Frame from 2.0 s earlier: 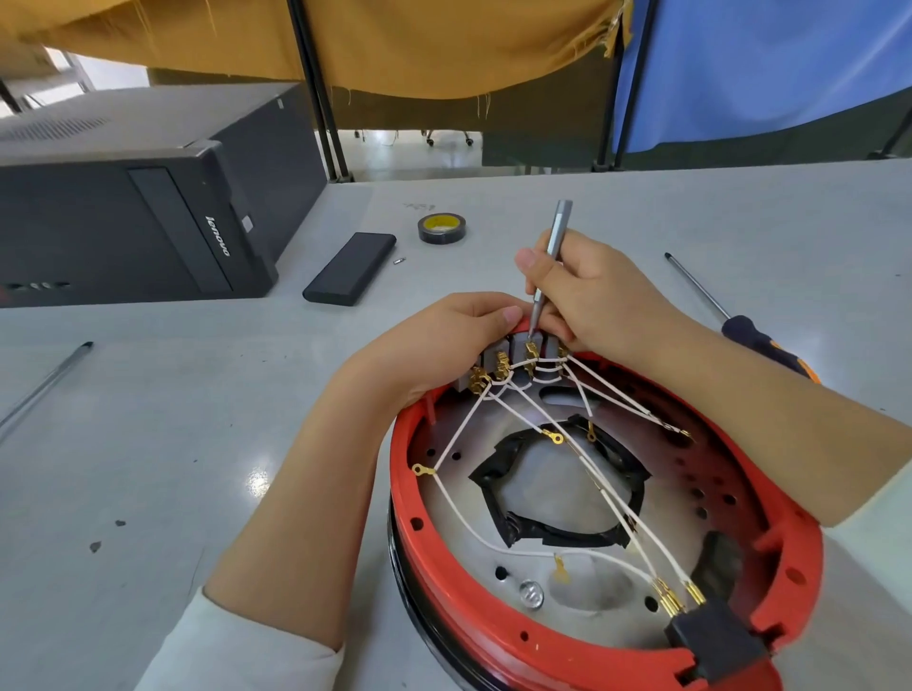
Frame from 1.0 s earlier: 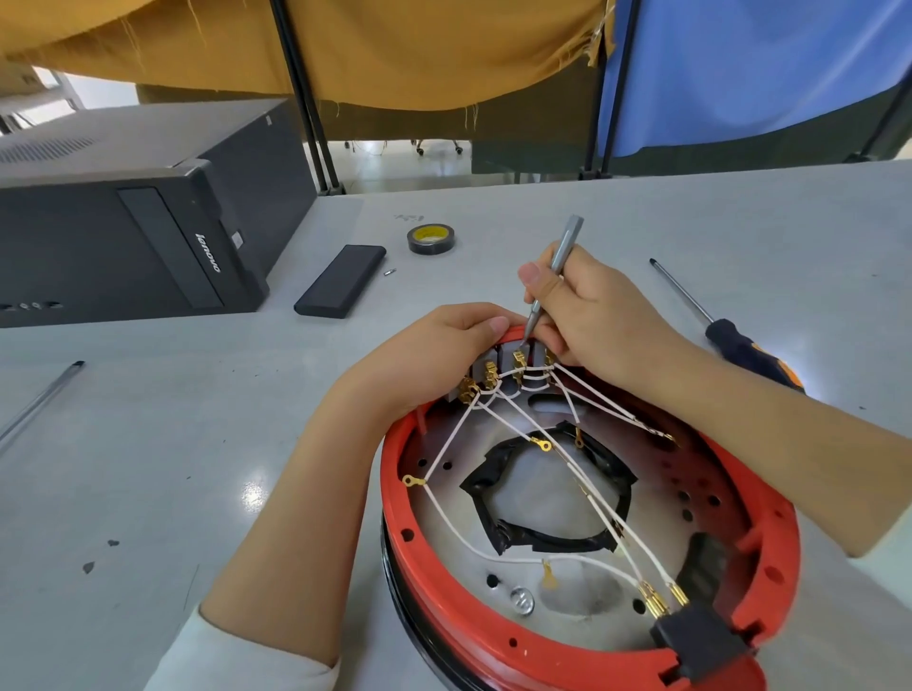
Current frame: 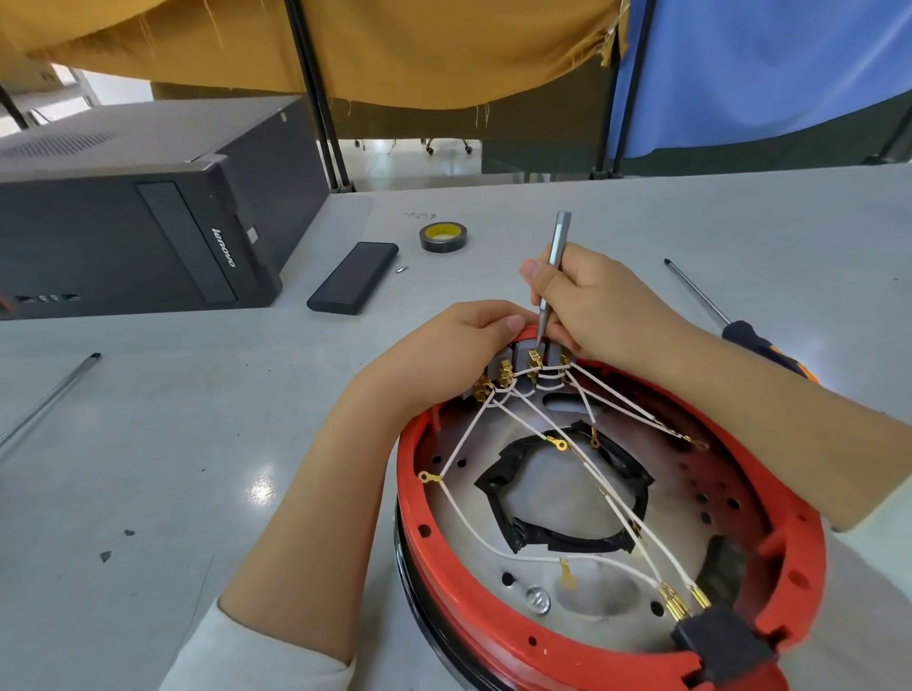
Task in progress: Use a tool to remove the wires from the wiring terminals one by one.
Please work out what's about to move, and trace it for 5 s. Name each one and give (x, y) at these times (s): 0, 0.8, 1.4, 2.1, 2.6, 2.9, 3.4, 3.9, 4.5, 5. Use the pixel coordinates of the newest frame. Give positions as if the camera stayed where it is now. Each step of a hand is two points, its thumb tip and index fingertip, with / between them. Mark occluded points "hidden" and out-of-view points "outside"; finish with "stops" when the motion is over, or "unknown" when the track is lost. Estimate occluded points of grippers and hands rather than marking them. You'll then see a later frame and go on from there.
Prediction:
silver precision screwdriver: (551, 276) (543, 281) (547, 278) (548, 273) (522, 295) (549, 274) (572, 257) (585, 272) (565, 287) (551, 286)
left hand: (519, 315)/(552, 324) (517, 317)/(549, 326) (516, 315)/(552, 326) (519, 315)/(553, 325) (513, 316)/(542, 322) (517, 313)/(549, 324) (532, 332)/(553, 332) (534, 349)/(540, 329) (528, 308)/(538, 343) (526, 306)/(535, 339)
right hand: (520, 256)/(532, 295) (513, 257)/(525, 298) (516, 254)/(528, 291) (520, 251)/(528, 288) (494, 276)/(521, 315) (520, 248)/(529, 290) (547, 231)/(551, 273) (561, 244)/(563, 284) (535, 265)/(549, 301) (517, 270)/(532, 301)

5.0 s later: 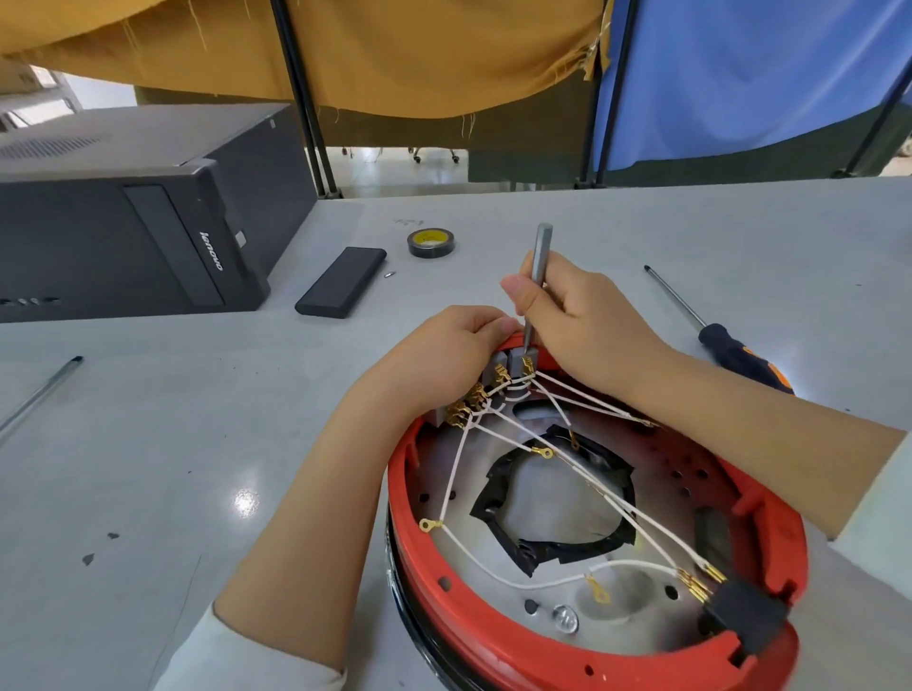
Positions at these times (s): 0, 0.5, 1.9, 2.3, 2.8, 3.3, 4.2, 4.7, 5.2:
silver precision screwdriver: (536, 288) (539, 285) (535, 284) (526, 287) (535, 284) (533, 288) (552, 288) (561, 279) (537, 291)
right hand: (503, 272)/(518, 303) (508, 271)/(520, 303) (504, 268)/(520, 302) (497, 265)/(510, 305) (506, 265)/(515, 302) (505, 264)/(514, 306) (522, 266)/(531, 307) (533, 259)/(539, 295) (512, 266)/(521, 306)

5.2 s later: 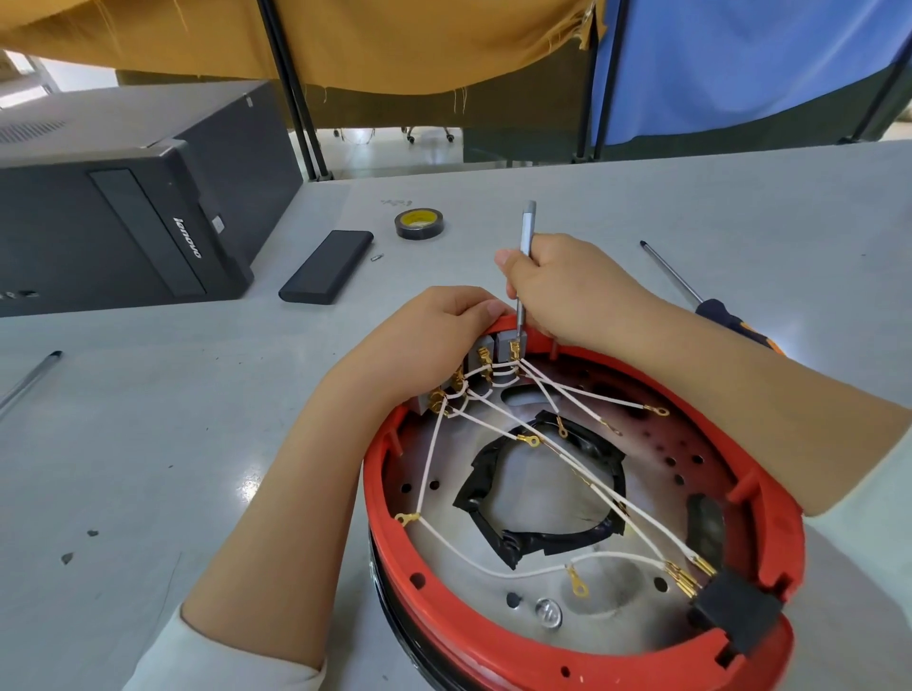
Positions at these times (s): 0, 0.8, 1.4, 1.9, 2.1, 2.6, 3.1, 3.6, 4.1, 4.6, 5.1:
silver precision screwdriver: (524, 269) (521, 268) (529, 266) (533, 268) (543, 253) (596, 296) (616, 279) (597, 297) (610, 278) (532, 286) (541, 284)
round red cooker base: (581, 513) (581, 513) (581, 513) (581, 513) (581, 513) (581, 513) (581, 513) (581, 516) (569, 512) (586, 495) (589, 500)
white multi-connector wire harness: (490, 368) (490, 368) (490, 368) (500, 345) (509, 339) (554, 371) (563, 381) (604, 418) (594, 395) (595, 376) (595, 376)
left hand: (499, 295)/(520, 323) (500, 295)/(513, 329) (501, 296)/(520, 327) (498, 294)/(511, 327) (500, 294)/(523, 322) (504, 298)/(526, 325) (504, 297)/(527, 321) (508, 295)/(530, 315) (465, 288)/(486, 306) (501, 283)/(507, 322) (474, 309)/(500, 321)
right hand: (497, 244)/(508, 286) (491, 243)/(504, 291) (497, 244)/(508, 291) (507, 241)/(513, 293) (511, 231)/(518, 277) (556, 295)/(583, 332) (573, 270)/(584, 309) (566, 284)/(555, 330) (582, 258)/(577, 287) (487, 282)/(524, 286) (490, 277)/(533, 290)

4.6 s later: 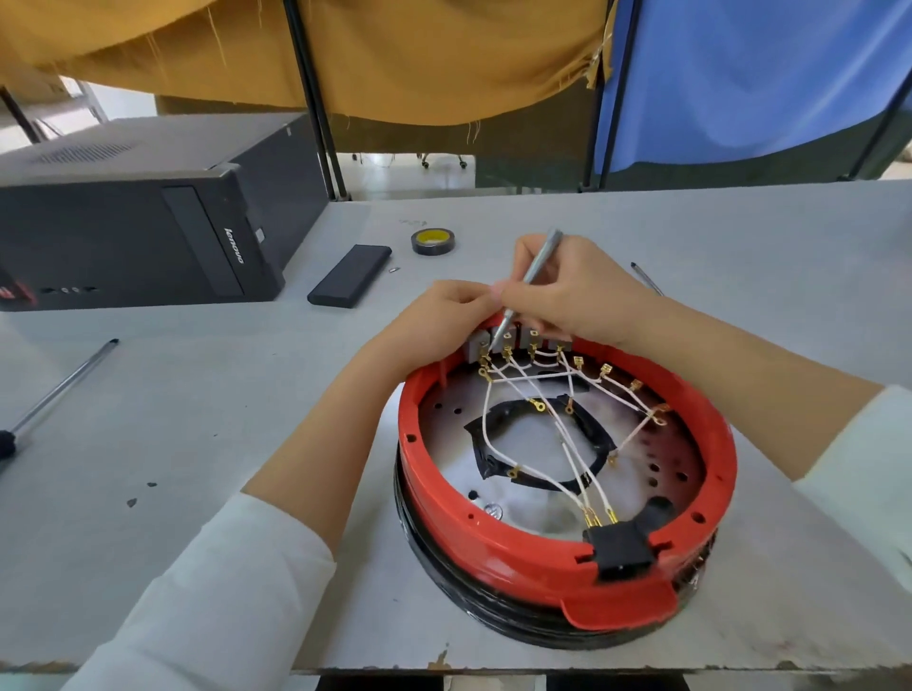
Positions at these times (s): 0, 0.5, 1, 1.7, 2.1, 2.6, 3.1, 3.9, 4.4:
left hand: (502, 289)/(506, 322) (478, 311)/(500, 321) (475, 305)/(488, 343) (475, 302)/(463, 346) stops

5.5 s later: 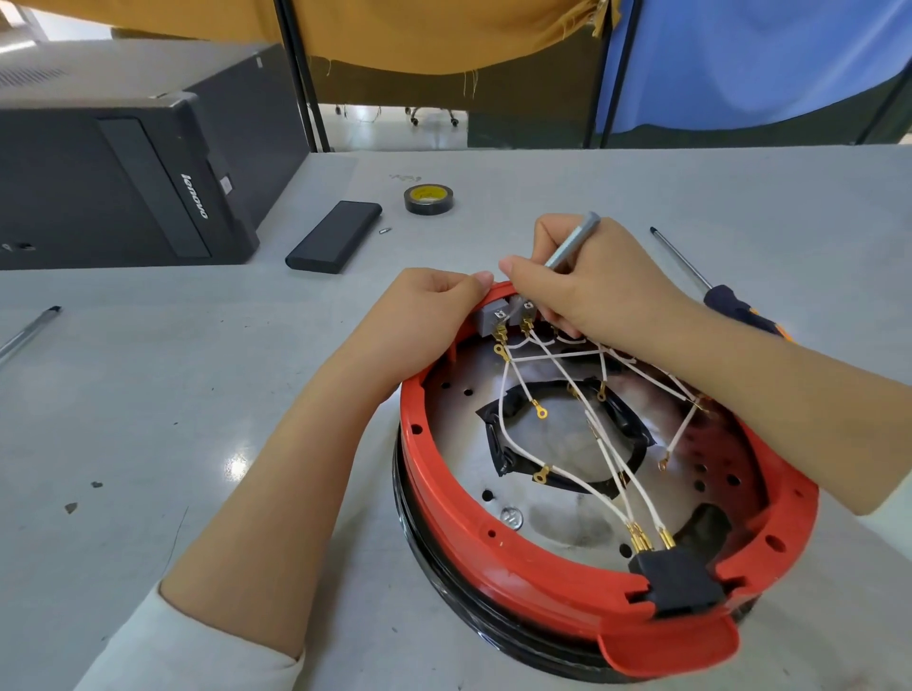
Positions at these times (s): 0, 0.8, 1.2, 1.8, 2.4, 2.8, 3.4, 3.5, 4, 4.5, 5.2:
silver precision screwdriver: (550, 265) (555, 247) (593, 243) (574, 265) (566, 252) (560, 250) (574, 240) (580, 226) (619, 263) (588, 275) (587, 265)
round red cooker base: (606, 467) (606, 467) (602, 465) (597, 467) (597, 467) (597, 467) (597, 467) (597, 467) (597, 467) (578, 476) (587, 477)
short white ring-terminal wire: (522, 378) (545, 418) (554, 430) stops
long white ring-terminal wire: (574, 388) (574, 388) (574, 388) (574, 388) (566, 392) (619, 390) (617, 401) stops
left hand: (489, 268)/(472, 322) (488, 266)/(473, 318) (490, 271)/(515, 275) (512, 264)/(513, 296) (513, 262)/(520, 297) (512, 264)/(523, 298) (514, 265)/(518, 301) (516, 264)/(521, 302) (511, 274)/(538, 273) (515, 283)/(528, 278) (516, 287)/(539, 288)
right hand: (499, 253)/(541, 274) (520, 239)/(548, 260) (538, 235)/(575, 256) (528, 255)/(568, 275) (527, 244)/(559, 267) (528, 247)/(556, 272) (525, 226)/(559, 256) (520, 216)/(542, 237) (566, 258)/(606, 274) (544, 265)/(584, 278) (548, 256)/(590, 272)

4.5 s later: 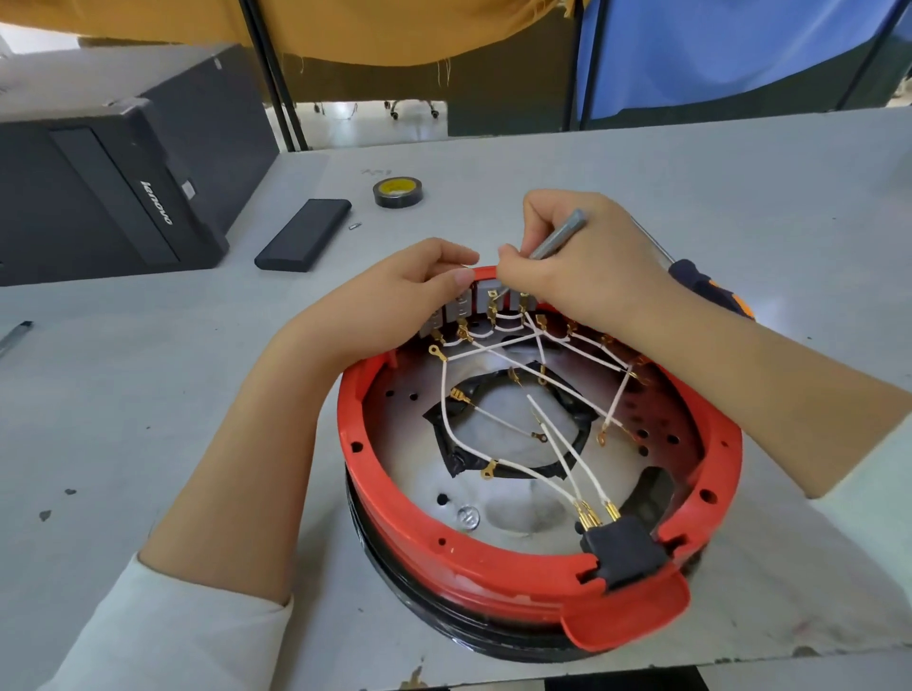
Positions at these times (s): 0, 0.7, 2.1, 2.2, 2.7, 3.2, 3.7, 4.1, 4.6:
silver precision screwdriver: (539, 256) (537, 247) (531, 241) (529, 238) (529, 233) (532, 235) (519, 232) (528, 239) (528, 236)

